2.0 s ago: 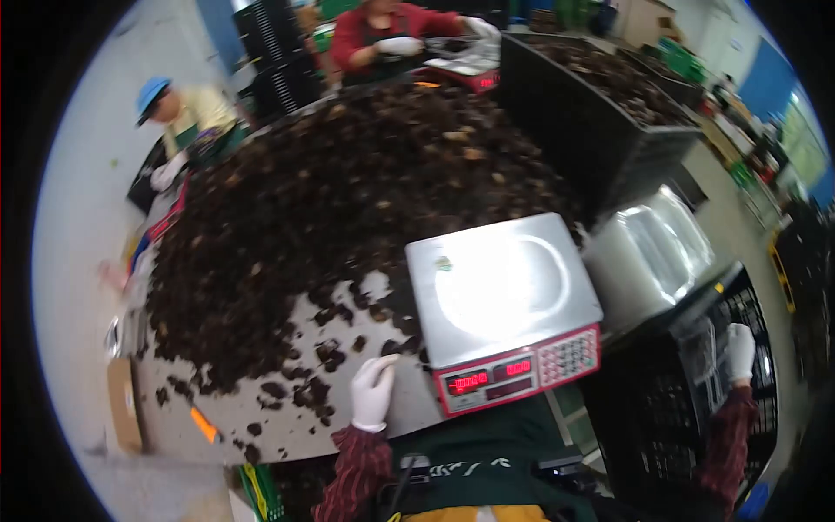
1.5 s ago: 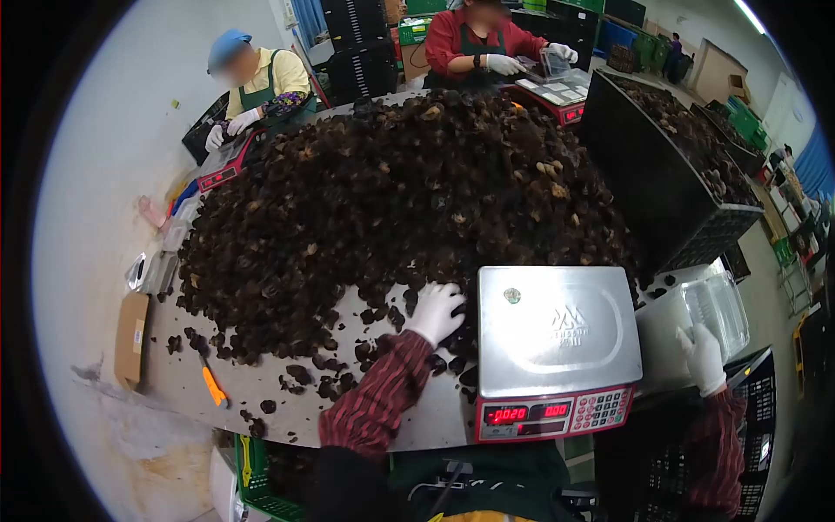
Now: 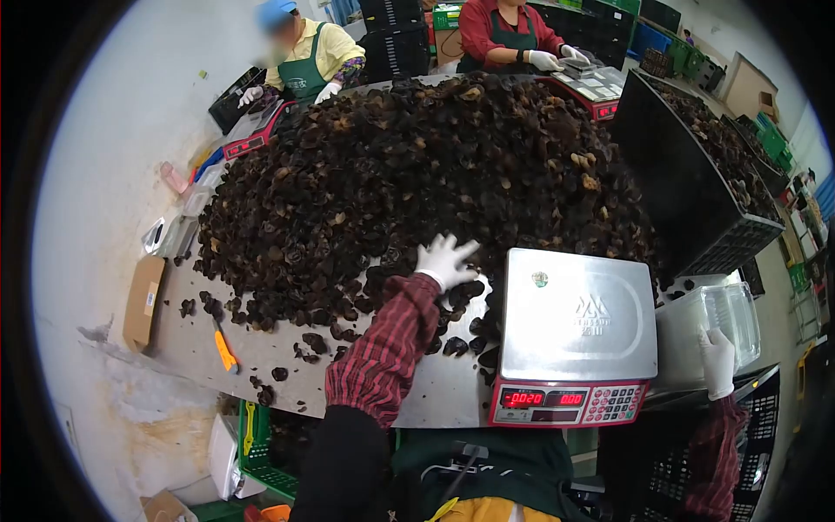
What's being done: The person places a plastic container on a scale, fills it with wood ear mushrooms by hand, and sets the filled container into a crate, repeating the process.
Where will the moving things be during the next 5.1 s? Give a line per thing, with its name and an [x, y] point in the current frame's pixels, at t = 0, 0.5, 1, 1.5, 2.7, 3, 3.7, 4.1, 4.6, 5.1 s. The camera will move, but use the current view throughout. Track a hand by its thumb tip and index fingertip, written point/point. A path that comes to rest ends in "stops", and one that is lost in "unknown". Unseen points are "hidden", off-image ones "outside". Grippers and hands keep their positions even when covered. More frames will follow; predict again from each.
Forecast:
clear plastic clamshell container: [728, 326] [728, 325] [722, 318] [579, 309] [552, 312] stops
left hand: [471, 274]/[472, 242] [438, 302]/[437, 276] [439, 322]/[441, 304] [454, 287]/[457, 279] [442, 355]/[448, 344] [406, 331]/[405, 322] [449, 344]/[448, 314] [479, 345]/[480, 320] [405, 291]/[409, 278] [428, 356]/[418, 323]
right hand: [702, 332]/[706, 345] [706, 331]/[709, 344] [713, 340]/[723, 346] [575, 376]/[585, 374] [440, 405]/[439, 399] [439, 404]/[439, 398] [439, 404]/[439, 399] [437, 409]/[440, 405] [439, 402]/[440, 399] [438, 433]/[442, 432]

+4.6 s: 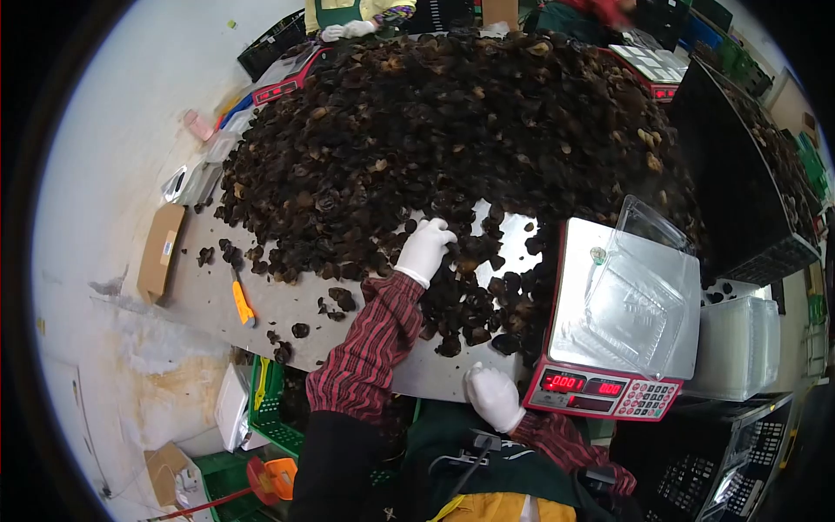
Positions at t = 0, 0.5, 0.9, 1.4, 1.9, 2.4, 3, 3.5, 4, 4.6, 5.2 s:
handful of wood ear mushrooms: hidden hidden hidden [567, 281] [618, 322] stops
left hand: [447, 250]/[453, 236] [469, 326]/[463, 288] [466, 331]/[470, 309] [558, 315]/[570, 292] [538, 280]/[537, 247] [487, 294]/[486, 270] [585, 298]/[588, 285] [536, 239]/[529, 211] [467, 279]/[472, 250] [483, 286]/[482, 276] [624, 305]/[635, 289]
right hand: [473, 375]/[475, 373] [468, 409]/[472, 408] [631, 434]/[621, 434] [662, 344]/[666, 331] [659, 333]/[659, 323] [661, 336]/[668, 326] [655, 334]/[662, 323] [661, 336]/[664, 327] [673, 340]/[675, 332] [663, 340]/[665, 334] [659, 339]/[662, 329]

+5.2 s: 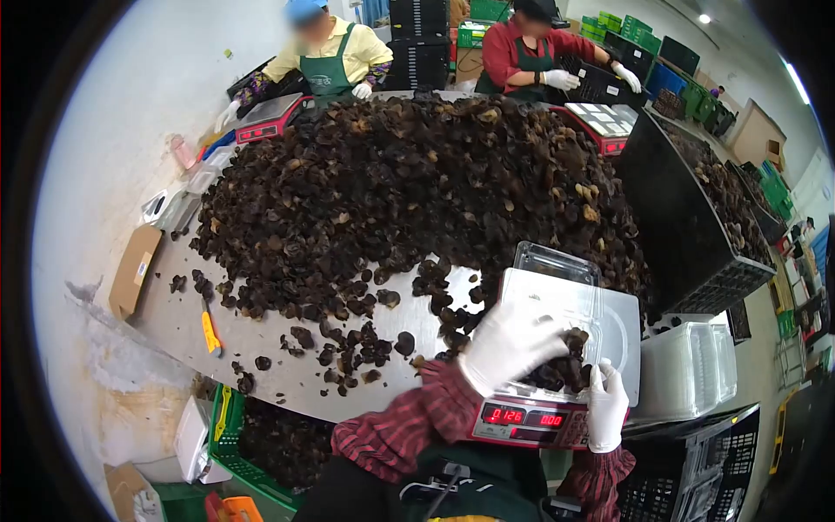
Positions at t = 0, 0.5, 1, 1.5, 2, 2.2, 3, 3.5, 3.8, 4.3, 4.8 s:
left hand: [548, 338]/[558, 323] [432, 320]/[440, 312] [315, 382]/[312, 364] [364, 340]/[371, 328] [399, 346]/[408, 339] [388, 312]/[401, 302] [550, 361]/[570, 340] [391, 352]/[397, 344] [422, 315]/[440, 305] [343, 336]/[346, 334] [437, 305]/[442, 300]
right hand: [595, 370]/[599, 362] [612, 361]/[617, 351] [624, 360]/[623, 353] [626, 369]/[626, 361] [620, 371]/[621, 363] [621, 374]/[620, 367] [588, 373]/[595, 365] [605, 372]/[608, 363] [610, 378]/[613, 371] [615, 378]/[615, 373] [617, 385]/[618, 376]

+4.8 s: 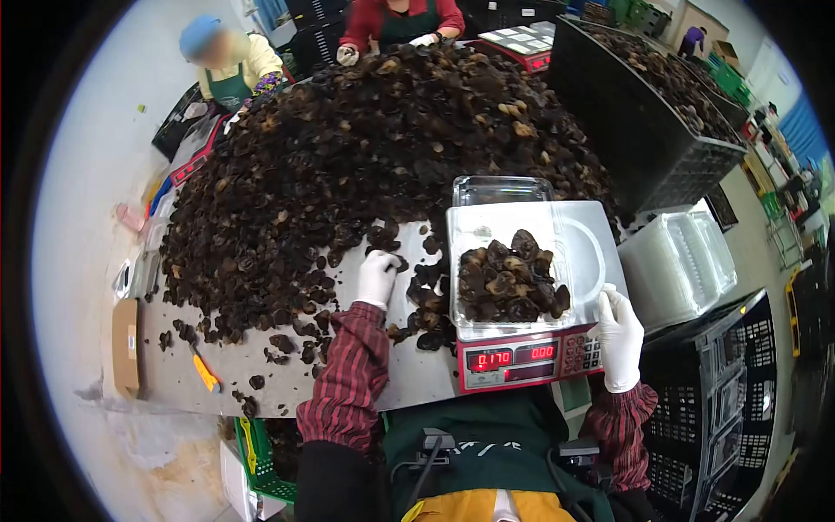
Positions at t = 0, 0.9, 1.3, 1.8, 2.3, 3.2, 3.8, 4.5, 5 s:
clear plastic clamshell container: [509, 258] [509, 258] [509, 258] [509, 258] [509, 258] [515, 278] [515, 291] [700, 431] [714, 420]
handful of wood ear mushrooms: [510, 283] [510, 283] [510, 283] [510, 283] [510, 283] [516, 278] [518, 288] [699, 433] [712, 422]
left hand: [393, 268]/[397, 262] [401, 247]/[404, 231] [492, 245]/[495, 232] [384, 336]/[421, 345] [320, 346]/[321, 334] [457, 309]/[454, 294] [457, 335]/[455, 317] [425, 369]/[432, 363] [424, 369]/[431, 363]
right hand: [599, 299]/[599, 289] [708, 285]/[701, 275] [516, 289]/[539, 273] [501, 305]/[505, 271] [593, 222]/[589, 211] [585, 311]/[570, 304] [586, 318]/[575, 300] [730, 432]/[726, 433] [752, 346]/[746, 362]

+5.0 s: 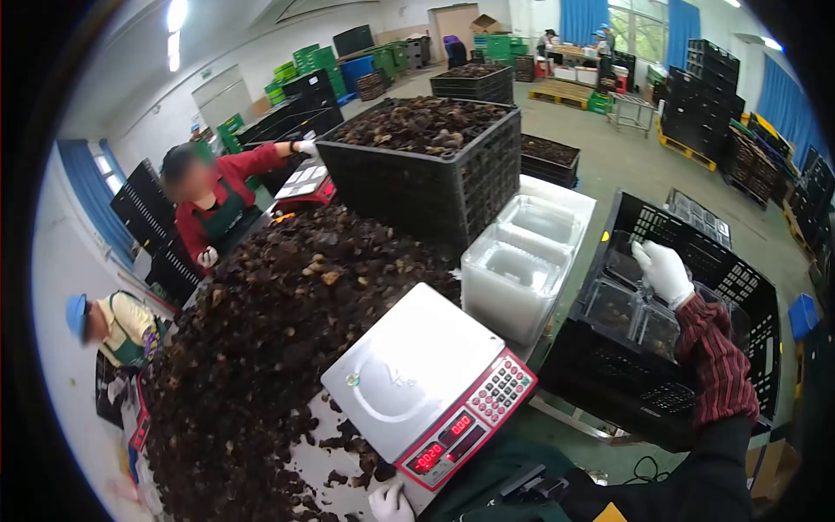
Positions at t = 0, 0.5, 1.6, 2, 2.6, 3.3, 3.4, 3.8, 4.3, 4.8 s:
clear plastic clamshell container: hidden [527, 239] [420, 352] [416, 353] stops
left hand: [399, 491]/[400, 484] [401, 494]/[400, 487] [352, 457]/[342, 443] [335, 466]/[324, 456] [304, 448]/[301, 443] [321, 454]/[322, 446] [328, 439]/[329, 434] outside [354, 428]/[349, 426] [308, 487]/[314, 475]
right hand: [635, 255]/[644, 267] [513, 295]/[519, 287] [443, 387]/[432, 374] [478, 335]/[484, 327] [475, 340]/[478, 332] [478, 329]/[482, 331] [482, 328]/[485, 329] [474, 328]/[478, 332] [471, 336]/[475, 340] [461, 346]/[467, 337]

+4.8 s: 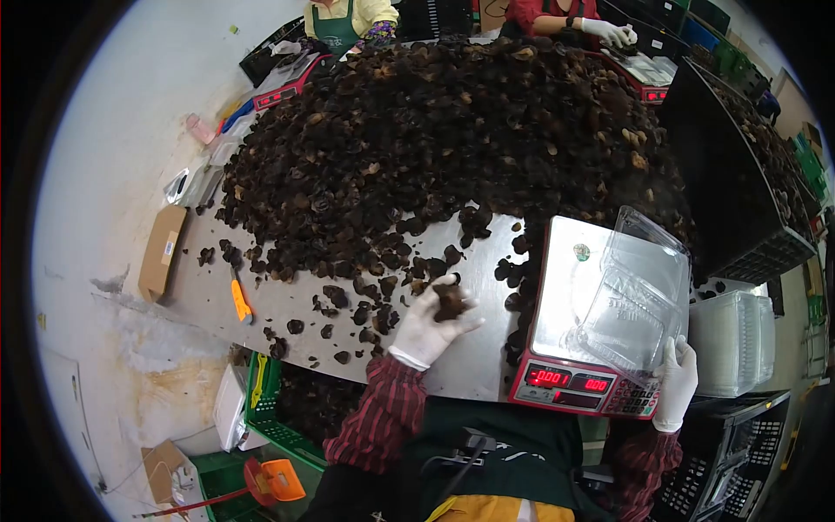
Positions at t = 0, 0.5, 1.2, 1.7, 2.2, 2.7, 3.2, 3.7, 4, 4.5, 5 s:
clear plastic clamshell container: [635, 298] [618, 296] [609, 286] stops
handful of wood ear mushrooms: [450, 300] [454, 287] [602, 320] stops
left hand: [429, 287]/[451, 284] [456, 306]/[458, 295] [554, 311]/[565, 285] [448, 273]/[454, 262] [483, 294]/[475, 286] [604, 312]/[605, 301] [423, 271]/[418, 258] [429, 304]/[419, 292] [412, 315]/[404, 299] [318, 370]/[306, 363] [290, 334]/[285, 334]
right hand: [673, 342]/[674, 338] [659, 337]/[664, 330] [657, 326]/[659, 320] [673, 329]/[665, 328] [673, 333]/[664, 332] [667, 330]/[661, 329] [687, 372]/[688, 361] [525, 430]/[531, 435] [468, 418]/[471, 409] [442, 382]/[447, 384] [447, 381]/[449, 383]

